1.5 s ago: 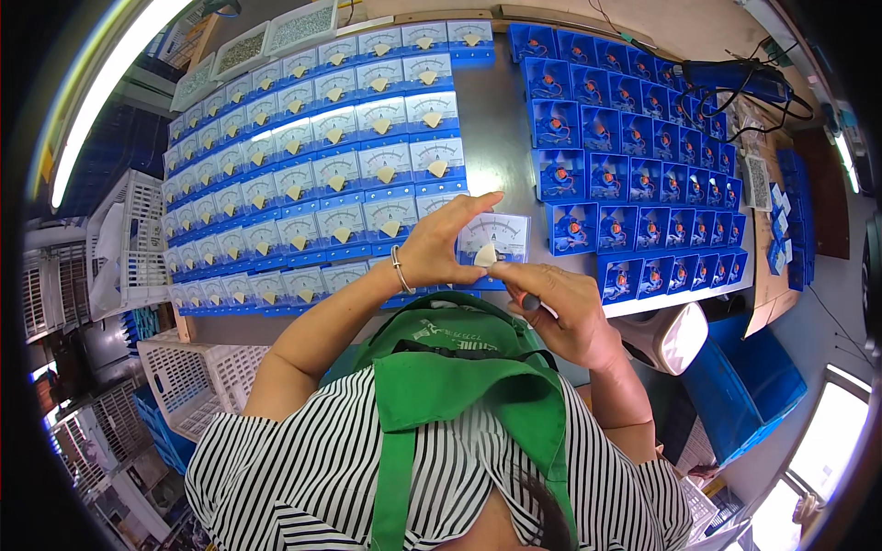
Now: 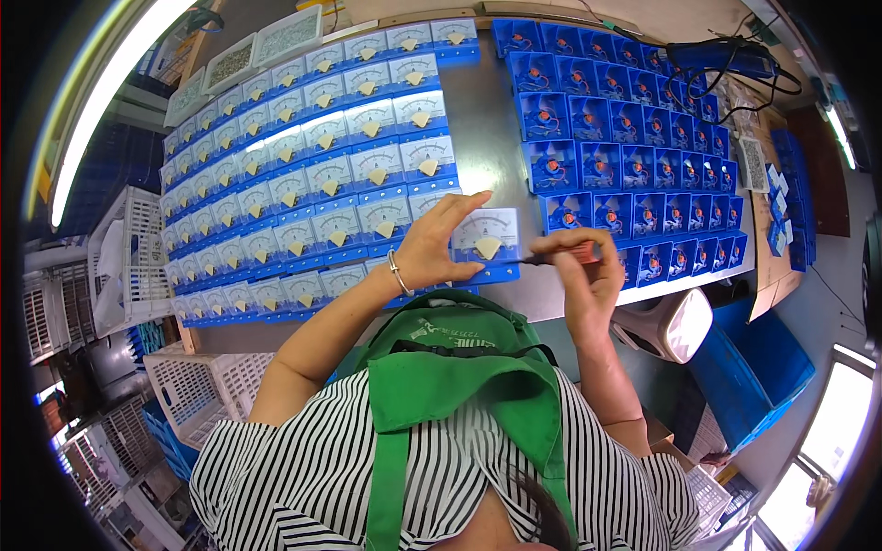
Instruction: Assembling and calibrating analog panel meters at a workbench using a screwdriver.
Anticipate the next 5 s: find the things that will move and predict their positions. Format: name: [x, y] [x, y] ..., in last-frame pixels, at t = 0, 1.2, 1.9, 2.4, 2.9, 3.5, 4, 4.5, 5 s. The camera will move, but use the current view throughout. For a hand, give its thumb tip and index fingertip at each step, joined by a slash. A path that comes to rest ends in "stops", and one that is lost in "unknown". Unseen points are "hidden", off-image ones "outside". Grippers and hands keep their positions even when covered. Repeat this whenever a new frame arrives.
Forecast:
blue analog panel meter: [485, 244] [576, 277] stops
blue analog panel meter: [455, 40] [454, 40] [539, 243] [521, 263] [489, 241] [499, 239] [490, 234] [474, 235] [475, 251]
red-handled screwdriver: [562, 256] hidden hidden hidden hidden hidden hidden [550, 231] [541, 243]
left hand: [477, 270]/[487, 196] [437, 56]/[442, 21] [469, 257]/[473, 178] [476, 279]/[485, 189] [483, 275]/[489, 180] [488, 271]/[484, 174] [481, 262]/[477, 169] [475, 262]/[484, 182] [473, 273]/[488, 192]
right hand: [556, 249]/[559, 234] [566, 271]/[571, 268] [487, 248]/[478, 242] [501, 261]/[491, 258] [511, 251]/[503, 240] [517, 258]/[503, 235] [518, 254]/[508, 241] [540, 238]/[550, 205] [530, 252]/[539, 217]

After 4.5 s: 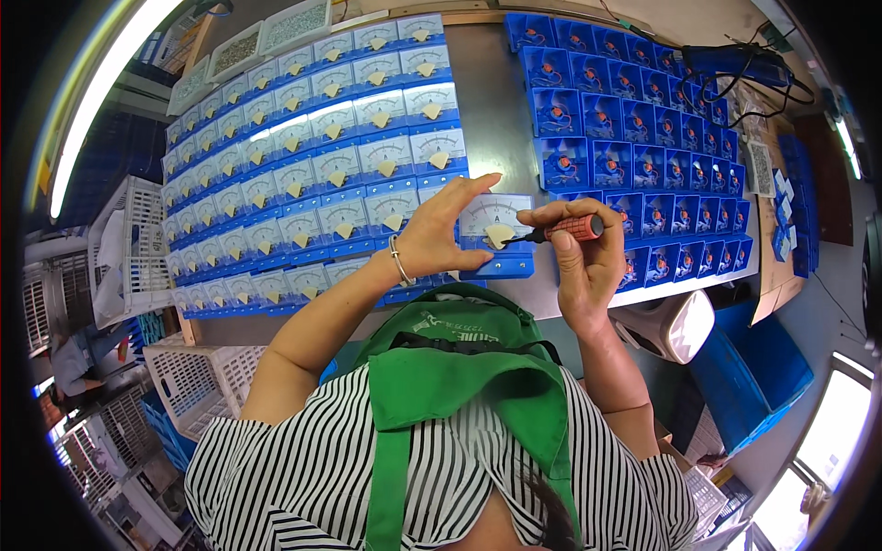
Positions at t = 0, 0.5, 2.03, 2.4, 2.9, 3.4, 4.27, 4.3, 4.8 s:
blue analog panel meter: [496, 236] [495, 248] [479, 243] [477, 253] [469, 240] [483, 44] [473, 34] stops
blue analog panel meter: [454, 283] [454, 283] [454, 283] [454, 283] [454, 283] [459, 269] [426, 233] [421, 239] [396, 264]
red-handled screwdriver: [565, 231] [556, 243] [535, 261] [545, 259] [538, 299] [504, 297] [446, 294] [440, 299] [411, 315]
left hand: [485, 259]/[496, 178] [483, 270]/[500, 188] [475, 268]/[489, 187] [474, 273]/[483, 192] [467, 260]/[464, 180] [447, 294]/[454, 252] [408, 263]/[410, 176] [402, 267]/[406, 179] [376, 289]/[386, 193]
right hand: [556, 238]/[565, 205] [544, 252]/[554, 217] [520, 281]/[515, 256] [534, 265]/[542, 242] [533, 235]/[526, 243] [473, 67]/[481, 64] [445, 250]/[439, 249] [441, 252]/[436, 251] [420, 270]/[415, 268]

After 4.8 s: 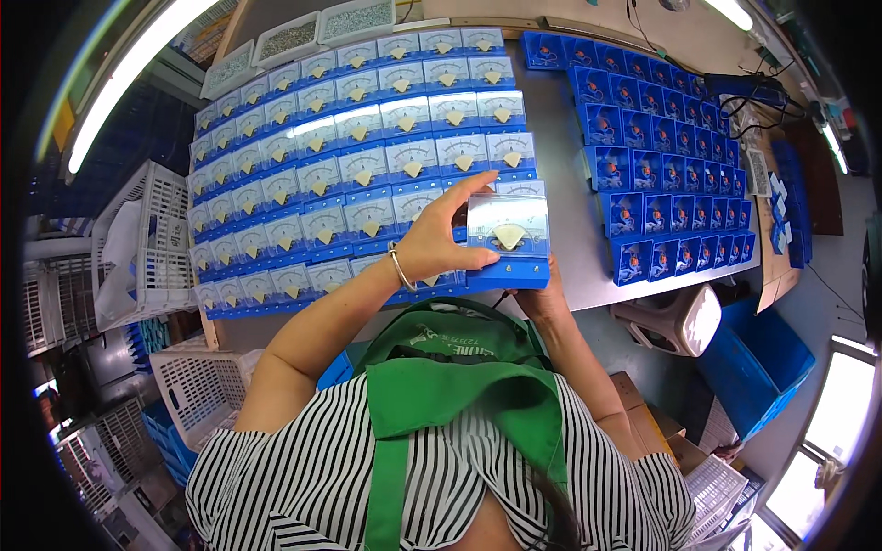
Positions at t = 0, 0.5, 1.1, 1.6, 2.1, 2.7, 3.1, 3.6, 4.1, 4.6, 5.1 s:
blue analog panel meter: [507, 241] [505, 222] [523, 234] [520, 228] [523, 232] [526, 219] [516, 213] [522, 221] [541, 213] [549, 214] [554, 225]
red-handled screwdriver: [504, 296] [572, 247] [588, 220] [587, 211] [565, 287] [577, 222] [567, 227] [578, 222] [565, 266] hidden hidden
left hand: [492, 263]/[493, 177] [493, 248]/[482, 169] [506, 257]/[506, 174] [503, 254]/[507, 173] [508, 260]/[513, 181] [505, 251]/[505, 170] [501, 249]/[497, 169] [501, 252]/[495, 171] [522, 244]/[505, 153] [530, 244]/[512, 158] [533, 253]/[517, 164]
right hand: [513, 253]/[510, 250] [553, 235]/[550, 221] [583, 223]/[581, 190] [584, 217]/[582, 186] [560, 288]/[540, 259] [550, 229]/[579, 205] [555, 240]/[557, 215] [563, 228]/[572, 206] [549, 234]/[544, 229] [538, 240]/[534, 231] [539, 245]/[535, 234]

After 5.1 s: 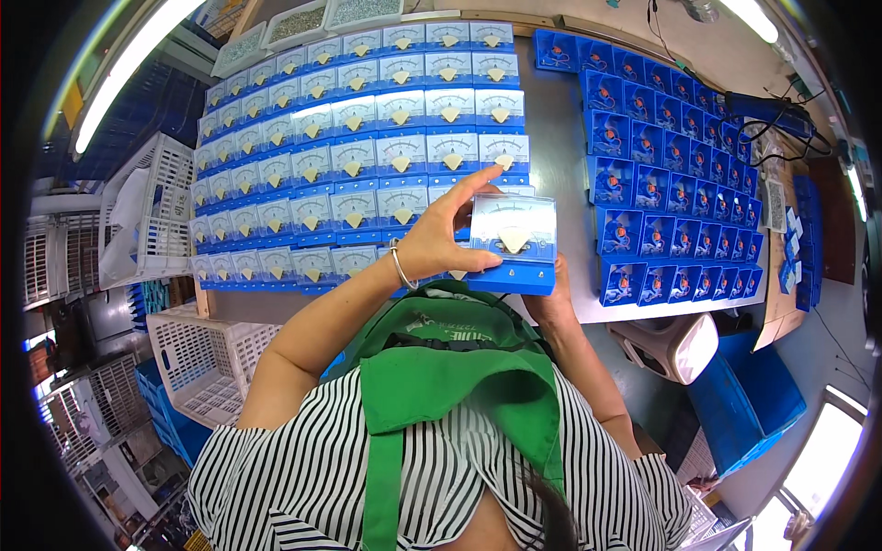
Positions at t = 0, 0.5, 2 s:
blue analog panel meter: [513, 244] [509, 240] [562, 74]
left hand: [498, 267]/[498, 171] [494, 265]/[494, 172] [496, 227]/[497, 150]
right hand: [514, 257]/[512, 244] [514, 260]/[510, 248] [535, 215]/[524, 206]

